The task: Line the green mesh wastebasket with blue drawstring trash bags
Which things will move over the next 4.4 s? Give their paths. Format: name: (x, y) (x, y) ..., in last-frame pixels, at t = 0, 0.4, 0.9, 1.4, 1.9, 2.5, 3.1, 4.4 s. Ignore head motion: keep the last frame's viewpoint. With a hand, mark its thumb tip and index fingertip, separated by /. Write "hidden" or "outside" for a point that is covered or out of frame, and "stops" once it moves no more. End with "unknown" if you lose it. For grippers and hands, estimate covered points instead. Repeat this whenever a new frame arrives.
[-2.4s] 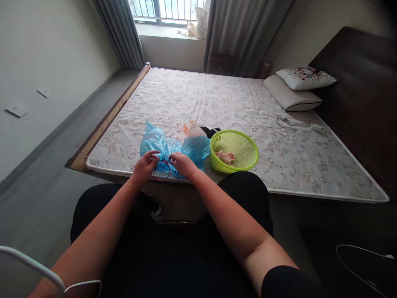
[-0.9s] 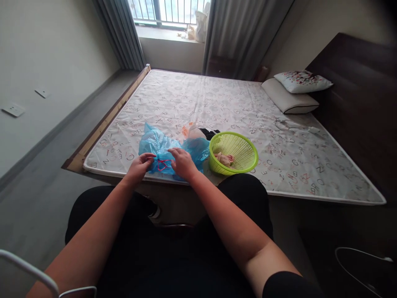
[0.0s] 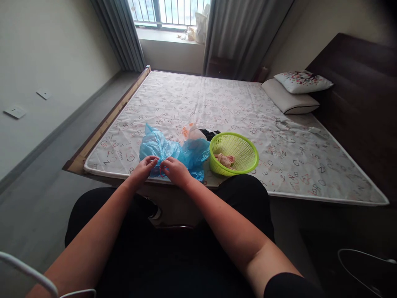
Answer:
left hand: (160, 160)/(158, 160) (156, 158)/(151, 159) (150, 155)/(144, 155) (158, 159)/(155, 158) (161, 161)/(158, 160) (163, 164)/(160, 161) (164, 164)/(161, 162) (166, 167)/(163, 164)
right hand: (162, 168)/(160, 168) (172, 159)/(170, 159) (185, 151)/(181, 152) (171, 162)/(168, 160) (168, 166)/(167, 169) (168, 168)/(167, 171) (167, 170)/(168, 173) (166, 173)/(166, 176)

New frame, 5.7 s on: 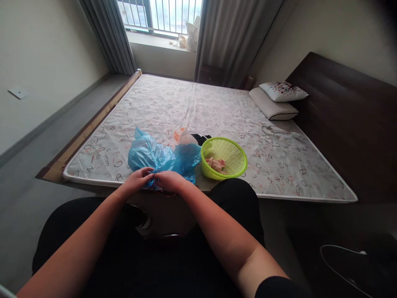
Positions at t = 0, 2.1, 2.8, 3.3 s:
left hand: (156, 174)/(155, 171) (144, 171)/(145, 169) (153, 171)/(152, 168) (157, 174)/(159, 171)

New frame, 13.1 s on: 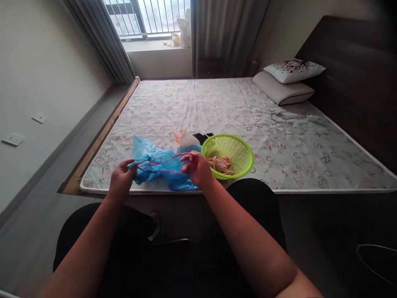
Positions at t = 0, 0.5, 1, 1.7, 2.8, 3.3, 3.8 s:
blue trash bag with red drawstring: (153, 161) (146, 180) (153, 181) (159, 179) (160, 184) (153, 184) (148, 184)
pink cloth: (220, 165) (220, 165) (220, 165) (220, 165) hidden hidden (201, 121)
left hand: (139, 164)/(137, 161) (134, 168)/(150, 168) (137, 171)/(136, 161) (149, 182)/(139, 162) (140, 165)/(148, 160) (137, 165)/(144, 160) (140, 161)/(149, 159)
right hand: (189, 153)/(189, 159) (155, 185)/(148, 179) (164, 198)/(161, 189) (168, 204)/(167, 200) unknown

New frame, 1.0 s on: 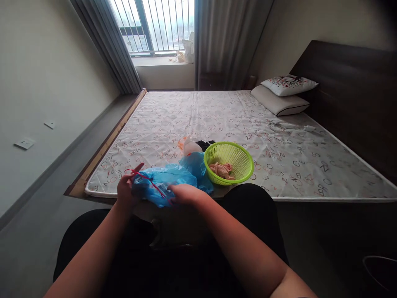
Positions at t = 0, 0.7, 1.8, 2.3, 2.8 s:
pink cloth: (221, 171) (221, 171) hidden hidden (205, 129)
left hand: (145, 173)/(144, 164) (155, 185)/(147, 166) (148, 168)/(155, 164) (145, 168)/(152, 164) (148, 165)/(156, 163)
right hand: (168, 201)/(166, 192) (172, 208)/(171, 204) unknown

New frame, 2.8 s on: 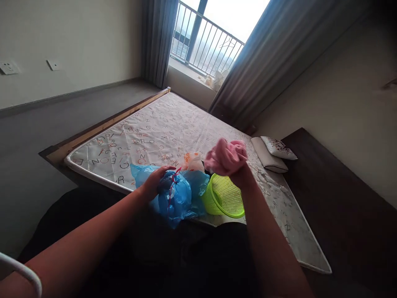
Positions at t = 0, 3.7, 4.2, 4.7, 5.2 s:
blue trash bag with red drawstring: (167, 192) hidden hidden (169, 168) (177, 178)
crumpled blue trash bag: (197, 189) (203, 198) (202, 194) (197, 196) (194, 197)
pink cloth: (226, 157) hidden (186, 155) stops
right hand: (231, 156)/(228, 155) (192, 184)/(195, 177) (185, 190)/(187, 181) (185, 190)/(181, 189) (183, 197)/(185, 193)

